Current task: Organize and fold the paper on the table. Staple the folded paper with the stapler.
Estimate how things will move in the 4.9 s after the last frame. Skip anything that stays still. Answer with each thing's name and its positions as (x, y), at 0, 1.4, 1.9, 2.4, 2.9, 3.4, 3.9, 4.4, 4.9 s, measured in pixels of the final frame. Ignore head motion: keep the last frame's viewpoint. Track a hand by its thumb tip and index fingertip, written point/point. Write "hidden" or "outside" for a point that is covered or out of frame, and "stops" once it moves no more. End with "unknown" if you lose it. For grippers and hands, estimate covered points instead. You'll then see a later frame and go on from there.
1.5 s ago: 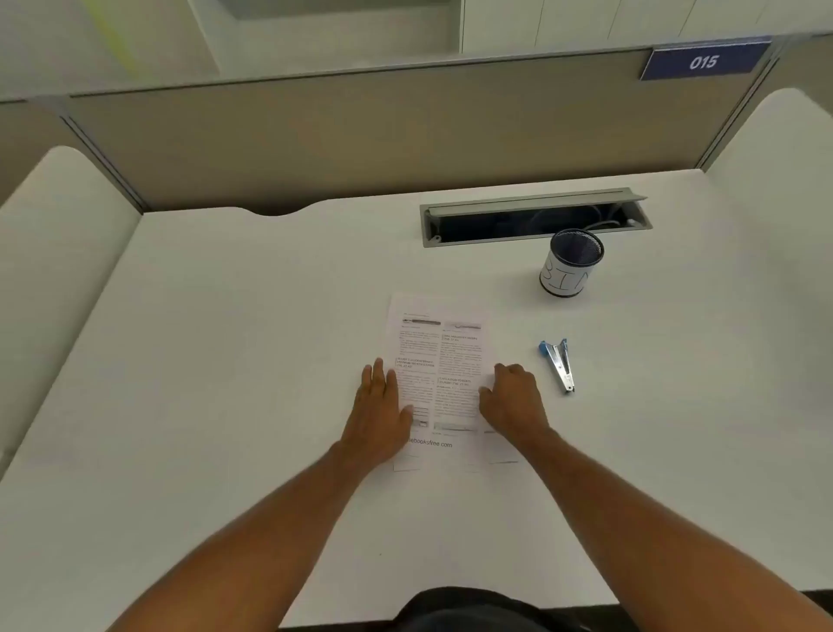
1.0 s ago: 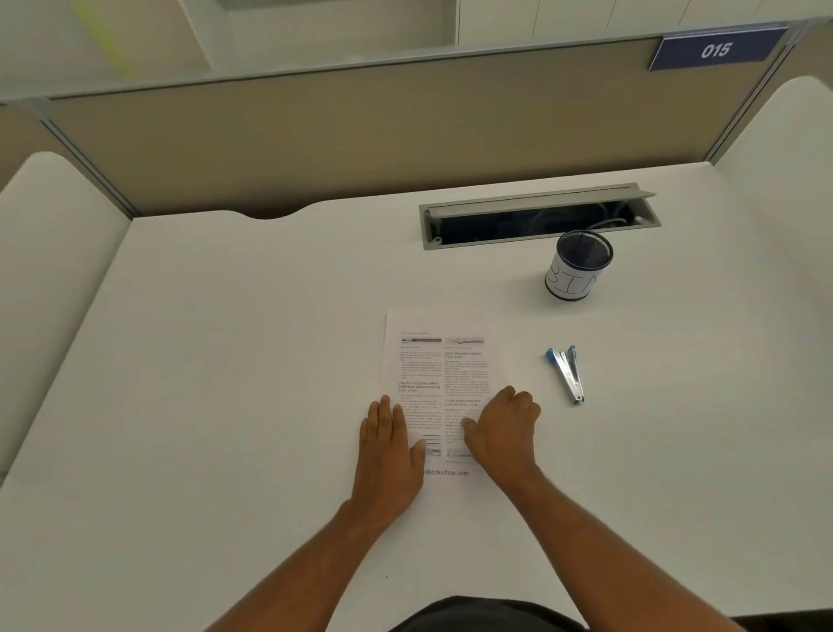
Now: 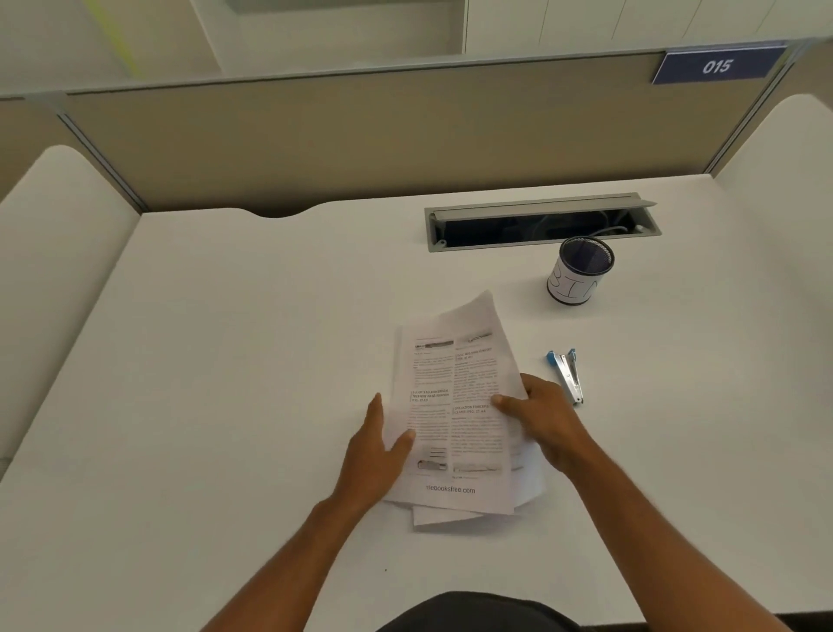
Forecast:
printed white paper sheets: (458, 410) (447, 401) (474, 409) (473, 415) (457, 413) (467, 407) (443, 388) (436, 366) (437, 403)
silver and blue stapler: (569, 375) (569, 375) (569, 375) (553, 374) (571, 368) (561, 359) (489, 361) (473, 381) (472, 376)
left hand: (412, 428)/(376, 390) (417, 375)/(421, 353) (442, 353)/(440, 323) (448, 360)/(436, 363) (405, 356)/(411, 366) (406, 374)/(408, 375) (432, 386)/(422, 367) (427, 379)/(426, 375) (423, 383)/(421, 370)
right hand: (493, 396)/(492, 388) (448, 406)/(465, 350) (485, 382)/(462, 340) (494, 376)/(482, 358) (572, 358)/(577, 352) (568, 379)/(572, 372) (492, 362)/(497, 344) (465, 391)/(475, 373) (458, 386)/(477, 366)

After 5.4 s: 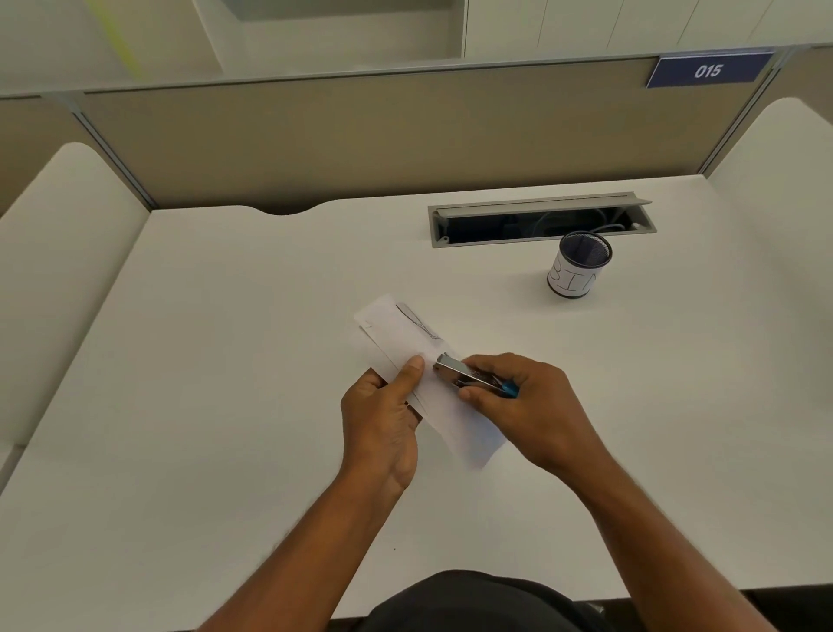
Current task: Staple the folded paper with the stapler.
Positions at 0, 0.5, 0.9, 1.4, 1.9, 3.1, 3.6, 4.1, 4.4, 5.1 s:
printed white paper sheets: (429, 382) (416, 357) (407, 349) (412, 343) (431, 345) (447, 341) stops
silver and blue stapler: (475, 378) (472, 379) (471, 382) (479, 386) (481, 384) (488, 376) (488, 400) (493, 376) (496, 375) (486, 381)
left hand: (419, 363)/(416, 350) (406, 360)/(403, 350) (414, 364)/(415, 348) (418, 361)/(417, 350) (435, 357)/(432, 347) (438, 353)/(454, 349) (432, 355)/(432, 344) (432, 356)/(427, 337) (433, 356)/(421, 337) (436, 353)/(430, 340)
right hand: (463, 387)/(460, 357) (457, 385)/(455, 369) (449, 388)/(450, 366) (459, 394)/(453, 362) (469, 386)/(464, 356) (473, 366)/(465, 356) (476, 369)/(455, 388) (469, 366)/(467, 358) (471, 367)/(475, 352) (464, 377)/(459, 365)

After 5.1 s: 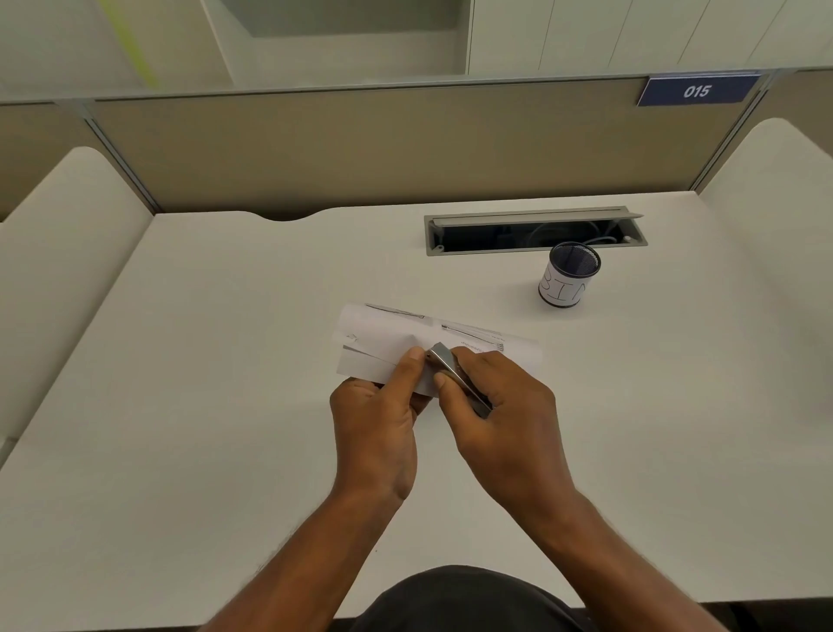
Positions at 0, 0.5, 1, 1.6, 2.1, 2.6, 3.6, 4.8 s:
silver and blue stapler: (462, 379) (462, 368) (456, 382) (461, 370) (453, 378) (465, 365) (458, 369) (463, 361)
right hand: (440, 374)/(437, 363) (443, 360)/(436, 363) (438, 380)/(437, 363) (441, 362)/(434, 364) (437, 374)/(436, 360) (449, 356)/(437, 370) (440, 358)/(435, 365) (444, 352)/(439, 368)

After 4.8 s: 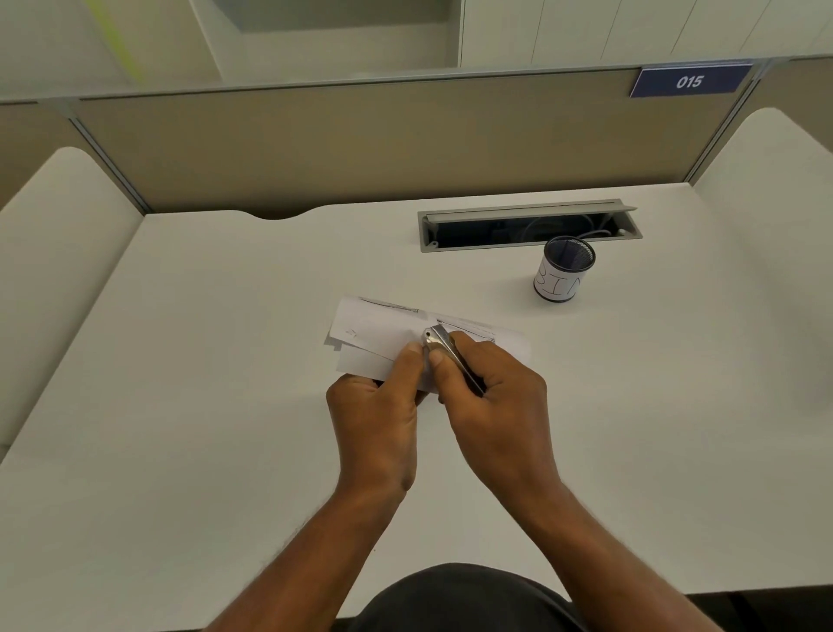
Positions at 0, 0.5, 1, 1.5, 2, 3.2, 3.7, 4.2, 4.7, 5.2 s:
right hand: (437, 351)/(433, 367) (445, 352)/(428, 343) (441, 363)/(437, 372) (433, 364)/(433, 370) (438, 362)/(441, 382) (436, 365)/(437, 373) (434, 359)/(431, 358) (437, 349)/(431, 375) (435, 368)/(432, 350) (437, 364)/(435, 336)

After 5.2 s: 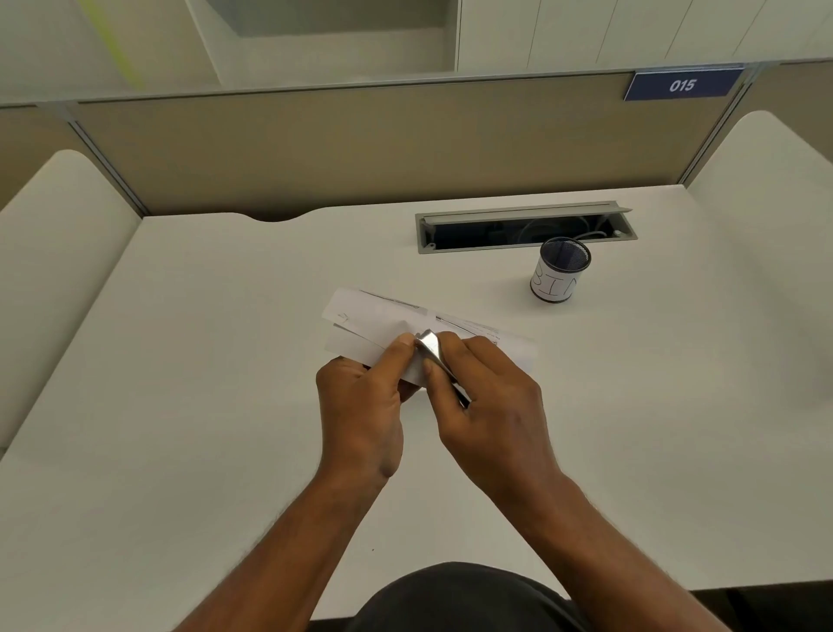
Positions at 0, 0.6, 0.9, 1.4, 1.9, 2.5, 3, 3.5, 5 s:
right hand: (434, 361)/(432, 334) (433, 349)/(427, 366) (437, 359)/(437, 372) (431, 361)/(430, 333) (433, 354)/(432, 374) (430, 365)/(429, 348) (429, 361)/(429, 364) (434, 354)/(432, 376) (434, 360)/(434, 367)

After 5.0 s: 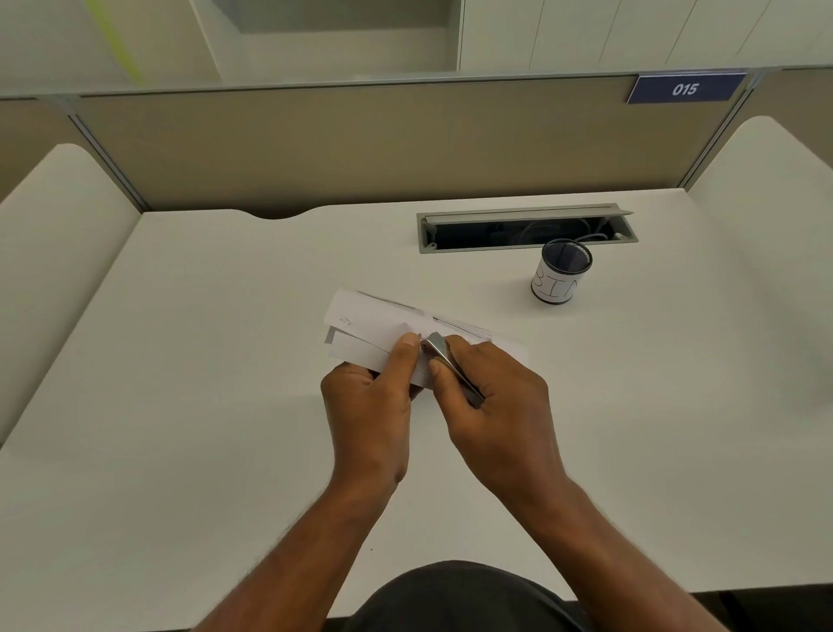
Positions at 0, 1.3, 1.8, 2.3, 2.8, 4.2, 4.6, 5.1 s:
right hand: (437, 361)/(437, 367) (437, 360)/(437, 366) (436, 354)/(435, 377) (445, 349)/(428, 355) (436, 359)/(435, 348) (441, 364)/(437, 359) (439, 352)/(437, 370) (443, 348)/(425, 363)

